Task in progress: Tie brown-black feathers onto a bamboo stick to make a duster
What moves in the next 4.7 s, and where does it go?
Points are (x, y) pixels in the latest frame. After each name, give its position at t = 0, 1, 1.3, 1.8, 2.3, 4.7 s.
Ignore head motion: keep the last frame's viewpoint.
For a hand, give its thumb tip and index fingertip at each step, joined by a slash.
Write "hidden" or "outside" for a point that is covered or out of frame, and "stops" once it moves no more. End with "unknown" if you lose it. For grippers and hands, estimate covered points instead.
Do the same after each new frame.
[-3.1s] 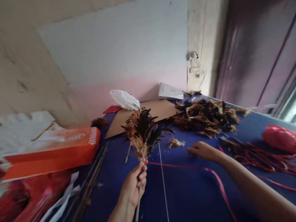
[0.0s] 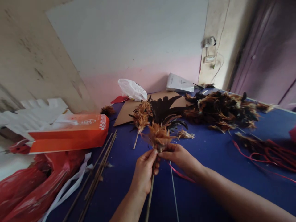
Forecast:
feather duster on bamboo stick: (160, 131) (162, 130) (162, 130) (163, 129) (159, 129) (146, 129)
left hand: (159, 150)/(159, 154) (160, 151)/(161, 156) (161, 151)/(162, 155) (161, 151)/(161, 156) (158, 151)/(159, 153) (144, 152)/(145, 157)
right hand: (159, 153)/(159, 153) (161, 151)/(161, 154) (161, 152)/(161, 155) (162, 150)/(160, 151) (159, 150)/(162, 159) (224, 173)/(210, 154)

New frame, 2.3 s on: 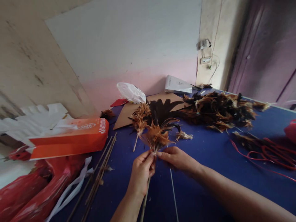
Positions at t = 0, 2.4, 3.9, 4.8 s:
feather duster on bamboo stick: (157, 131) (144, 132) (169, 146) (157, 147)
red plastic string: (176, 170) (176, 170) hidden (153, 205)
left hand: (156, 153)/(157, 155) (142, 154)/(143, 159) (157, 194)/(158, 187) (153, 176)/(155, 191)
right hand: (158, 152)/(161, 161) (218, 172)/(205, 154) (165, 174)/(162, 174) (159, 219)/outside

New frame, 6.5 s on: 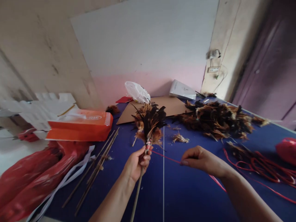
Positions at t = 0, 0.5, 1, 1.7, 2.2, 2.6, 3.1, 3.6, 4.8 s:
feather duster on bamboo stick: (149, 133) (149, 137) (148, 136) (148, 136) (150, 137) (150, 136) (152, 138) stops
red plastic string: (176, 161) (179, 167) stops
brown feather tuft: hidden hidden (186, 118) (194, 143) (191, 142) (197, 139) (177, 136) (152, 143) (153, 142)
left hand: (146, 147)/(150, 147) (145, 151)/(148, 149) (144, 152)/(146, 150) (145, 151)/(147, 149) (146, 151)/(149, 150) (146, 151)/(148, 150) (148, 151)/(150, 151) (149, 151)/(150, 152) (150, 150)/(151, 156)
right hand: (182, 162)/(182, 167) (180, 148)/(179, 150) (188, 122)/(187, 119) (206, 129)/(201, 124) (192, 145)/(194, 147) (195, 140)/(196, 143) (172, 142)/(174, 144) (150, 150)/(154, 152) (150, 151)/(154, 154)

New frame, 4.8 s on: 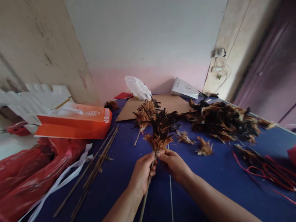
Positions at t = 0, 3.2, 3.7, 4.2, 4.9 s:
feather duster on bamboo stick: (160, 137) (156, 125) (165, 133) (170, 137) (166, 135)
red plastic string: (193, 174) (193, 174) (178, 188) (165, 161) (166, 159)
left hand: (157, 152)/(158, 158) (152, 149)/(150, 150) (164, 153)/(162, 157) (165, 158)/(165, 159) (164, 154)/(163, 155)
right hand: (157, 153)/(161, 157) (274, 199)/(263, 185) (165, 158)/(165, 163) (167, 160)/(166, 170) (170, 159)/(166, 166)

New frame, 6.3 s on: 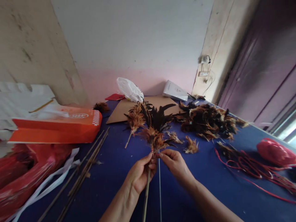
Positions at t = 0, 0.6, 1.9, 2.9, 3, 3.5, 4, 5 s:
feather duster on bamboo stick: (154, 134) (159, 135) (144, 131) (147, 130) (148, 130) (148, 130) (153, 128) (169, 132)
red plastic string: (157, 155) (160, 154) (176, 186) stops
small pale feather tuft: (173, 138) (173, 138) (175, 138) (151, 140) (152, 140) (151, 141) hidden hidden
left hand: (153, 155)/(154, 154) (155, 156)/(157, 155) (147, 152)/(147, 150) (153, 151)/(152, 151) (153, 151)/(153, 151) (152, 150)/(152, 150) (153, 153)/(155, 150) (154, 154)/(158, 145)
right hand: (159, 154)/(159, 160) (162, 152)/(158, 155) (181, 141)/(181, 143) (151, 148)/(154, 151) (151, 148)/(155, 152) (150, 146)/(152, 157) (152, 148)/(159, 157) (156, 143)/(163, 150)

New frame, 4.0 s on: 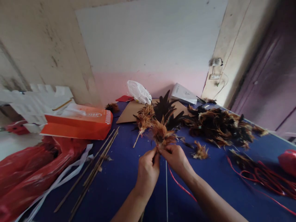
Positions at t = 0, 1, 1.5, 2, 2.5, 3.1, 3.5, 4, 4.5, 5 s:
feather duster on bamboo stick: (162, 129) (177, 134) (173, 132) (171, 131) (168, 132) (163, 133) (163, 134) (161, 135) (161, 134) (157, 132)
orange-brown feather tuft: (201, 151) (201, 151) (201, 151) (201, 151) (201, 151) (197, 148) (194, 146) (164, 139) (165, 138) (160, 135)
left hand: (161, 154)/(163, 150) (162, 155)/(166, 146) (164, 152)/(163, 153) (170, 151)/(170, 155) (161, 149)/(163, 153) (159, 151)/(160, 153) (159, 152)/(161, 151) (160, 150)/(159, 153) (158, 153)/(159, 152) (158, 148)/(157, 151)
right hand: (160, 149)/(167, 158) (165, 144)/(171, 152) (165, 147)/(171, 153) (165, 146)/(168, 156) (163, 149)/(166, 155) (197, 154)/(192, 155) (193, 149)/(191, 150) (161, 155)/(157, 154) (161, 157)/(158, 155) (165, 154)/(162, 151)

